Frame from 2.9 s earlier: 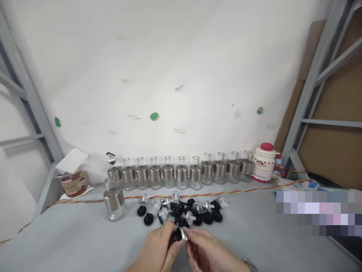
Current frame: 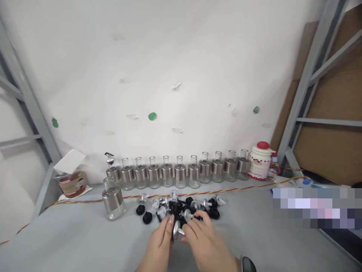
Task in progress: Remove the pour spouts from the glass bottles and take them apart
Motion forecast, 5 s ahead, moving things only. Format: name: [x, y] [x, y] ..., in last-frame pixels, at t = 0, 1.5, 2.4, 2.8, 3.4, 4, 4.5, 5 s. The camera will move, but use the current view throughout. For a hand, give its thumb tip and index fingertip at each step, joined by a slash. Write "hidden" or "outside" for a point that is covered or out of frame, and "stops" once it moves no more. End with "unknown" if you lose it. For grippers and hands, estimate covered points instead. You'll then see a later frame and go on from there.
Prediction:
glass bottle with steel sleeve: [113, 200] [113, 200] [113, 200] [113, 200] [113, 200] [113, 200] [99, 188] [94, 181]
silver pour spout: [178, 230] [181, 231] [188, 228] [183, 234] [187, 215] [189, 206] [187, 208] [187, 210]
black spout stopper: [173, 230] [175, 230] [179, 226] [177, 232] [168, 216] [161, 204] stops
left hand: [173, 219]/[177, 229] [176, 219]/[178, 236] [178, 233]/[178, 227] [176, 232]/[179, 237] [159, 203]/[157, 217] [133, 188]/[109, 178] [115, 185]/[98, 184] [96, 177]/[93, 178]
right hand: [186, 234]/[185, 242] [189, 235]/[188, 244] [191, 219]/[199, 241] [185, 221]/[193, 247] [191, 221]/[192, 230] [195, 209]/[193, 196] [194, 212]/[191, 201] [192, 222]/[186, 211]

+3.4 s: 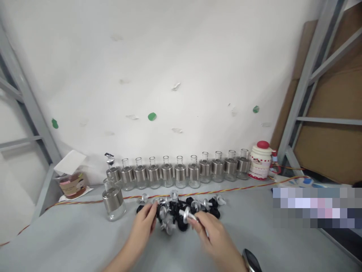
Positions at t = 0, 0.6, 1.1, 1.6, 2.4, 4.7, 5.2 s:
glass bottle with steel sleeve: [113, 200] [113, 200] [98, 189] [94, 182] stops
glass bottle with steel sleeve: [114, 175] [114, 175] [114, 175] [114, 175] [114, 175] [169, 233] [157, 252]
silver pour spout: [187, 215] [189, 206] stops
black spout stopper: [168, 216] [161, 204] stops
silver pour spout: [110, 160] [110, 160] [110, 160] [110, 160] [111, 160] [200, 230] [197, 227]
small black spout flap: [109, 154] [109, 154] [109, 154] [109, 154] [110, 154] [214, 232] [207, 224]
black spout stopper: [111, 164] [111, 164] [111, 164] [111, 164] [112, 164] [191, 229] [188, 230]
left hand: [159, 203]/[157, 217] [133, 188]/[109, 178] [115, 185]/[98, 185] [96, 178]/[93, 179] [115, 171]/[108, 164] [164, 237]/[175, 209] outside/[161, 247]
right hand: [191, 220]/[193, 230] [195, 209]/[193, 196] [194, 212]/[191, 201] [192, 222]/[186, 211] [191, 224]/[184, 222] [191, 233]/[190, 225] unknown

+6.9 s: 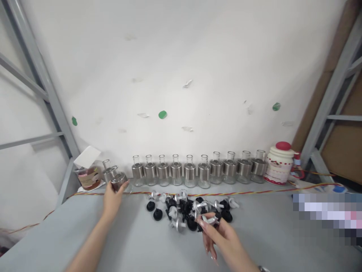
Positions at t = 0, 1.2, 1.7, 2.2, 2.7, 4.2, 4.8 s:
glass bottle with steel sleeve: [118, 181] [124, 174] stops
silver pour spout: [207, 221] [204, 222] [195, 230] [196, 239] [196, 242] [200, 239] [211, 216]
small black spout flap: [217, 217] [211, 218] [195, 234] [191, 234] [190, 233] [192, 233] [207, 205]
left hand: [127, 181]/[121, 179] [129, 187]/[124, 181] [194, 240]/[194, 238] [191, 238]/[190, 241] [192, 237]/[189, 243] [195, 239]/[190, 250] [189, 235]/[180, 253]
right hand: [201, 219]/[200, 222] [195, 225]/[196, 218] [197, 244]/[188, 218] [195, 222]/[190, 238] [194, 221]/[189, 234] [198, 218]/[199, 241] [211, 202]/[209, 216]

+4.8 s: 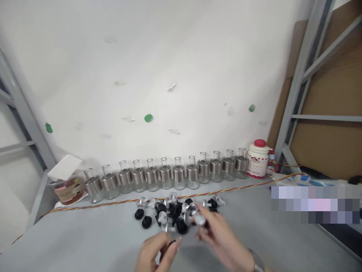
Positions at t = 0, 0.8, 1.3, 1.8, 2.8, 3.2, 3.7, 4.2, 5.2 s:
silver pour spout: [198, 218] [196, 217] [182, 234] [183, 254] [183, 241] [183, 236] [182, 237] [183, 241] [182, 244]
small black spout flap: [193, 207] [180, 222] [172, 231] hidden hidden hidden [153, 229] stops
black spout stopper: hidden hidden [187, 237] hidden hidden [186, 248] [187, 241] [188, 243] [187, 246]
left hand: [176, 241]/[168, 262] [158, 213]/[157, 204] [173, 235]/[176, 229] [177, 244]/[184, 231] [149, 206]/[153, 203] [167, 228]/[169, 214] [182, 249]/[180, 233] [182, 246]/[181, 248] [179, 234]/[178, 257]
right hand: [198, 204]/[196, 218] [194, 205]/[190, 214] [182, 225]/[176, 230] [176, 271]/[170, 256] unknown

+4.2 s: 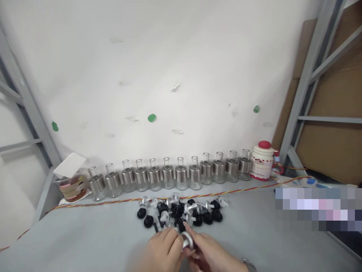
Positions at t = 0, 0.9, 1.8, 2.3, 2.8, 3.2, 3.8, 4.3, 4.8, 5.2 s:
silver pour spout: [186, 241] [185, 243] [186, 242] [182, 236] [184, 239] [184, 237] [169, 220] stops
black spout stopper: [191, 243] [190, 246] [192, 243] [187, 237] [190, 240] [189, 238] [202, 202] hidden hidden hidden
left hand: [185, 246]/[184, 247] [182, 234]/[181, 256] [182, 244]/[184, 251] [181, 228]/[177, 246] [182, 241]/[181, 251] [182, 231]/[176, 250] [165, 211]/[165, 234] [166, 210]/[169, 232] stops
right hand: [184, 222]/[188, 251] [190, 239]/[191, 254] [187, 222]/[186, 242] [188, 227]/[191, 241] [186, 222]/[186, 243] [187, 224]/[188, 243] [201, 207]/[201, 207] [221, 205]/[229, 216] [219, 203]/[221, 204] [219, 214]/[215, 210]

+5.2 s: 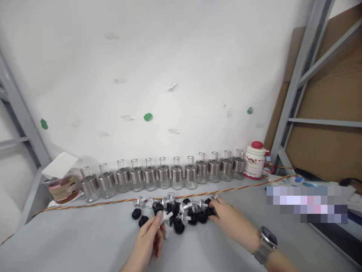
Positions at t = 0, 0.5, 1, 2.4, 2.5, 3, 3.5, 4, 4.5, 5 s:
silver pour spout: [165, 218] [170, 221] [176, 228] [179, 245] [178, 243] [183, 239] [185, 241] [182, 240] [176, 231] [175, 234]
black spout stopper: [210, 212] [199, 203] [182, 226] [185, 245] [185, 243] [188, 240] [190, 242] [186, 239] [181, 230] [182, 237]
left hand: [160, 211]/[166, 231] [167, 219]/[171, 232] [173, 228]/[174, 241] [174, 251]/[175, 257] [172, 249]/[175, 255] [180, 247]/[179, 247] [182, 235]/[183, 253] [180, 237]/[181, 251] [174, 231]/[176, 245] [175, 238]/[183, 224]
right hand: [213, 212]/[210, 208] [202, 199]/[202, 202] [187, 221]/[187, 222] [188, 248]/[193, 248] [185, 246]/[191, 246] [184, 217]/[188, 244] [185, 221]/[190, 250] [184, 226]/[183, 244] [184, 221]/[181, 240] [186, 222]/[174, 236]

